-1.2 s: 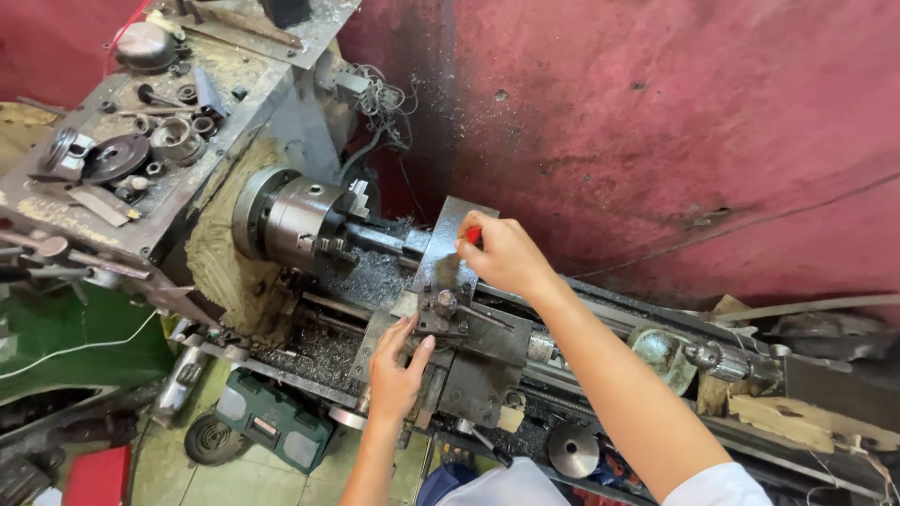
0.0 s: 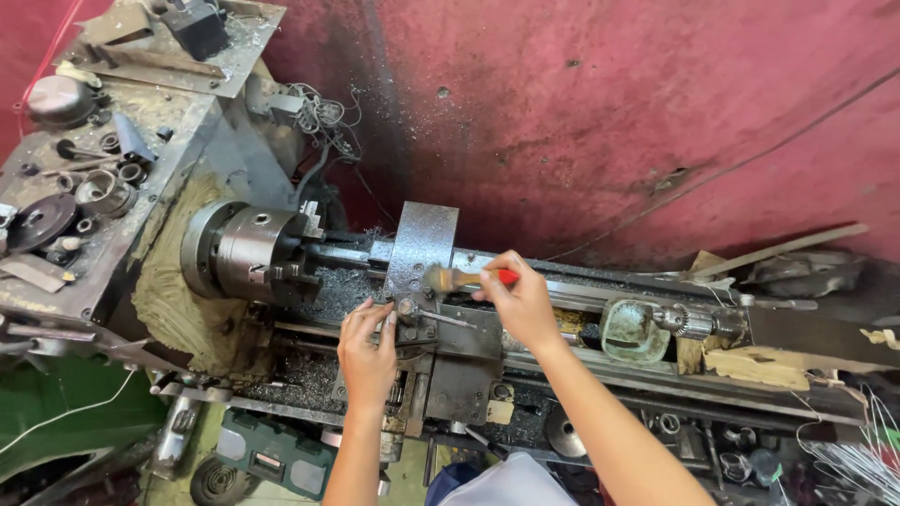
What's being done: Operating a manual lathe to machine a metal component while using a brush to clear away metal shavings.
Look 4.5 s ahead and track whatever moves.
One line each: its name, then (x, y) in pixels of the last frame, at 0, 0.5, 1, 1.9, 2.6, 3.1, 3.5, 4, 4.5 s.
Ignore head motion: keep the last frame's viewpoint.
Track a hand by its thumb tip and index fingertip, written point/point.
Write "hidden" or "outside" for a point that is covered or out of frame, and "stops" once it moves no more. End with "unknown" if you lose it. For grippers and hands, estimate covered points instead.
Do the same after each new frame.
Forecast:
red-tipped wooden brush: (468, 278) (491, 321) (475, 314) (475, 336) (482, 338) (468, 376) (451, 384) (442, 387) (472, 370)
right hand: (484, 276)/(483, 274) (511, 315)/(506, 314) (499, 314)/(494, 307) (498, 330)/(494, 330) (496, 338)/(492, 334) (468, 392)/(467, 384) (455, 418)/(458, 410) (446, 405)/(447, 407) (482, 393)/(479, 377)

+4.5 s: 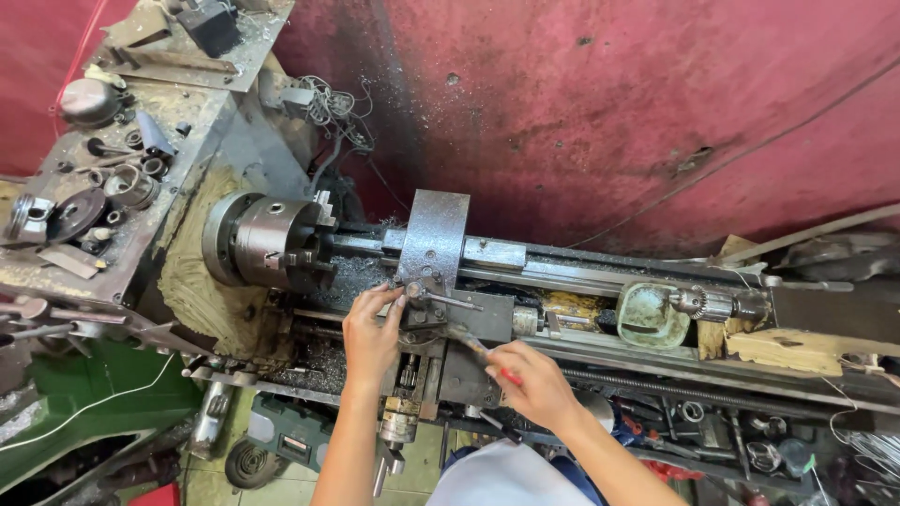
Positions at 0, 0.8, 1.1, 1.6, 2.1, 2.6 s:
red-tipped wooden brush: (481, 351) (494, 309) (500, 297) (493, 321) (498, 337) (512, 301)
right hand: (492, 374)/(488, 358) (498, 310)/(495, 305) (516, 298)/(510, 294) (498, 322)/(497, 316) (507, 341)/(506, 334) (523, 294)/(519, 299)

